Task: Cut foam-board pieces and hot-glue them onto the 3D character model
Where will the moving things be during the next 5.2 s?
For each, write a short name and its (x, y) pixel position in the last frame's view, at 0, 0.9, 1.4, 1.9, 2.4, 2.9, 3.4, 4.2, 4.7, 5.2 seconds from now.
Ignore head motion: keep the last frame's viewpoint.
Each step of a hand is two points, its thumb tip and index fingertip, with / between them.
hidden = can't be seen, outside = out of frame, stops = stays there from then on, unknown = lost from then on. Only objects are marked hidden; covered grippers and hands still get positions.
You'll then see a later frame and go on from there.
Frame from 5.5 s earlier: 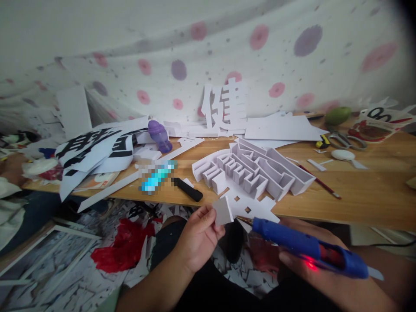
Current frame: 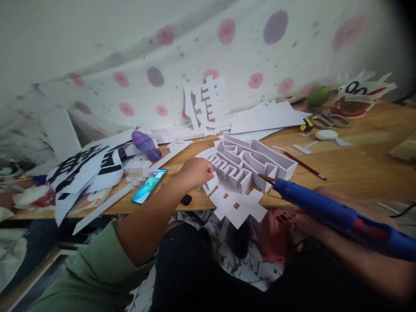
blue hot glue gun: (338, 217) (329, 216) (325, 216) (326, 217) (327, 218) (330, 220) (326, 219) (329, 220) (331, 219) (326, 221)

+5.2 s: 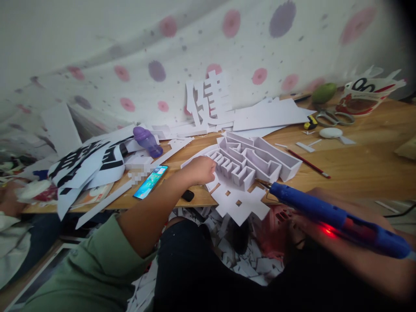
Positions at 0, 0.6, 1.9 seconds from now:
left hand: (209, 175)/(209, 177) (216, 173)/(220, 169) (211, 184)/(218, 181)

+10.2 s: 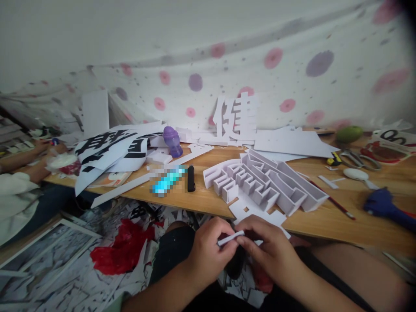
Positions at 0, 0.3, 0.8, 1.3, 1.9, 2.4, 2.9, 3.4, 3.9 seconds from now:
black utility knife: (190, 179) (190, 179) (190, 179) (190, 179) (190, 179) (190, 179) (192, 176) (212, 210) (285, 216)
narrow white foam-board piece: (231, 237) (234, 242) (239, 250) (238, 236) (228, 234) (179, 188) (190, 197) (207, 209) (234, 230)
left hand: (233, 238)/(232, 239) (229, 231)/(228, 242) (243, 248)/(235, 249) (240, 233)/(239, 236) (231, 229)/(227, 229) (184, 185)/(185, 187) (194, 187)/(188, 188) (196, 232)/(196, 240) (235, 227)/(230, 225)
right hand: (238, 237)/(236, 236) (243, 241)/(242, 248) (243, 240)/(237, 240) (363, 188)/(364, 187) (314, 202)/(309, 195) (302, 217)/(294, 209) (283, 228)/(274, 222) (247, 223)/(238, 206) (270, 215)/(265, 209)

